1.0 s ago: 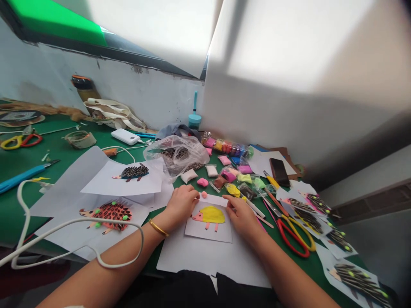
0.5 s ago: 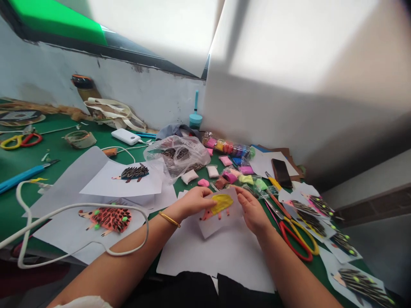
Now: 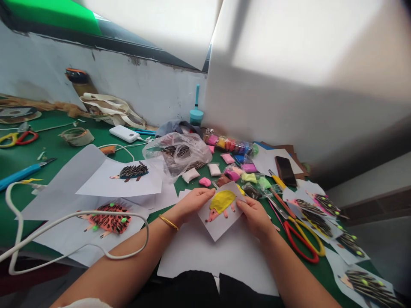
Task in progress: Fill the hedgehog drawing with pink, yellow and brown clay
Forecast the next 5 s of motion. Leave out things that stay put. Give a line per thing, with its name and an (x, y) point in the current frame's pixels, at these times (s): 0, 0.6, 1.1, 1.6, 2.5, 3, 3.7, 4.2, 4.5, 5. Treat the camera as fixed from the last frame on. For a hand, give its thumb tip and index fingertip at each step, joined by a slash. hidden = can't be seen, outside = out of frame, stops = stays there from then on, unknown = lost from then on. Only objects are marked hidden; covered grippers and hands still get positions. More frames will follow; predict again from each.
paper card with yellow clay hedgehog: (221, 210) (220, 211) (218, 212) (216, 216) (214, 224) stops
left hand: (217, 192)/(216, 202) (216, 194)/(214, 200) (216, 194)/(213, 201) (221, 203)/(217, 204) (222, 207)/(216, 208) (223, 207)/(216, 210) (222, 211)/(217, 212) (222, 208)/(219, 211) (225, 208)/(222, 212) (226, 211)/(223, 214)
right hand: (236, 201)/(237, 209) (235, 203)/(235, 211) (233, 204)/(234, 213) (231, 206)/(233, 216) (228, 210)/(231, 221) (226, 211)/(230, 222) (230, 208)/(230, 217) (229, 210)/(230, 219) stops

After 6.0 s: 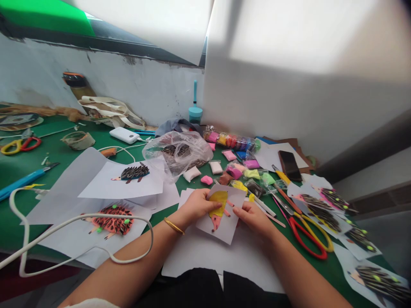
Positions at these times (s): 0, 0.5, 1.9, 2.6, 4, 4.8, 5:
left hand: (227, 206)/(226, 206) (227, 208)/(227, 209) (223, 201)/(220, 202) (223, 197)/(221, 200) (226, 205)/(223, 203) (223, 195)/(222, 199) (224, 199)/(222, 198)
right hand: (231, 208)/(230, 217) (230, 207)/(231, 218) (226, 210)/(228, 219) (225, 212)/(227, 223) stops

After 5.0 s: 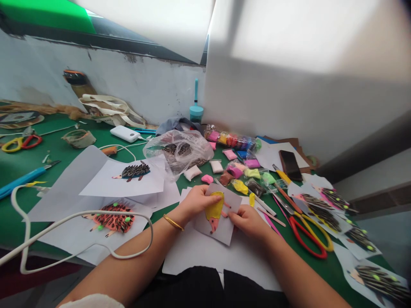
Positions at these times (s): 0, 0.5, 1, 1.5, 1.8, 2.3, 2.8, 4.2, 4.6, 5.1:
left hand: (224, 198)/(223, 197) (223, 196)/(222, 197) (222, 201)/(218, 199) (222, 196)/(217, 197) (222, 192)/(219, 197) (228, 205)/(224, 201) (226, 209)/(223, 203) (217, 196)/(214, 200) (217, 198)/(214, 203) (219, 201)/(214, 206)
right hand: (224, 213)/(227, 224) (224, 214)/(226, 224) (228, 209)/(230, 219) (226, 210)/(229, 221) (226, 213)/(227, 222) (225, 214)/(229, 226) (236, 202)/(233, 213) (236, 203)/(236, 208) (234, 205)/(232, 209) (232, 206)/(231, 212)

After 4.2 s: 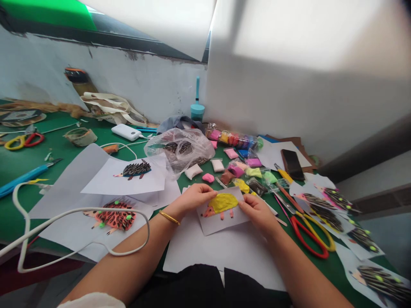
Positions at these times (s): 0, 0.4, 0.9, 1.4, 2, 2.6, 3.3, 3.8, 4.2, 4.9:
paper card with yellow clay hedgehog: (222, 210) (222, 212) (220, 216) (226, 213) (226, 211) (223, 216) (227, 219) stops
left hand: (218, 195)/(215, 198) (218, 197)/(215, 201) (220, 200)/(215, 204) (219, 195)/(215, 202) (217, 200)/(215, 192) (211, 189)/(213, 193) (223, 230)/(228, 216) (215, 211)/(223, 201) (201, 189)/(200, 184) (182, 174)/(200, 175)
right hand: (237, 202)/(237, 207) (235, 204)/(233, 207) (233, 204)/(232, 210) (235, 199)/(232, 205) (238, 196)/(233, 202) (236, 200)/(232, 202) (234, 207)/(233, 198) (251, 190)/(248, 192) (240, 200)/(237, 199) (244, 197)/(239, 193)

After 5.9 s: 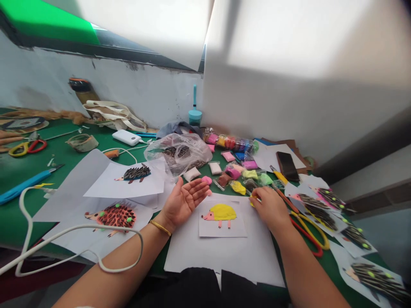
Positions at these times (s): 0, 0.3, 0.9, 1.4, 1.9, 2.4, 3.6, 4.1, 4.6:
small lump of yellow clay: (252, 202) (235, 192) (249, 217) (243, 195) (252, 203) (221, 201) hidden hidden hidden
large blank white paper sheet: (223, 242) (217, 237) (218, 241) stops
left hand: (183, 177)/(201, 180) (196, 179)/(216, 183) (189, 179)/(202, 181) (179, 178)/(188, 178) (179, 177)/(189, 178) (211, 191)/(220, 192) (231, 218)/(236, 186) (243, 211)/(247, 190) (250, 217)/(251, 193)
right hand: (252, 197)/(253, 198) (242, 194)/(242, 194) (252, 212)/(246, 211) (246, 192)/(243, 194) (255, 199)/(251, 201) (225, 212)/(217, 206) (245, 206)/(235, 181) (255, 206)/(228, 181) unknown

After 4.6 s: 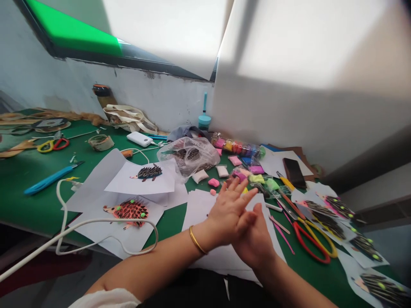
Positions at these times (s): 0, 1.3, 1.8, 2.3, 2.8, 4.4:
small lump of yellow clay: hidden (253, 192) (255, 196) (256, 200) (259, 203) (252, 205)
large blank white paper sheet: (215, 250) (215, 250) (215, 250) (225, 244) (225, 239) (225, 239)
left hand: (258, 216)/(260, 194) (220, 188)/(225, 185) (208, 187)/(209, 188) (212, 193)/(211, 189) (214, 190)/(215, 189) (197, 159)/(193, 152)

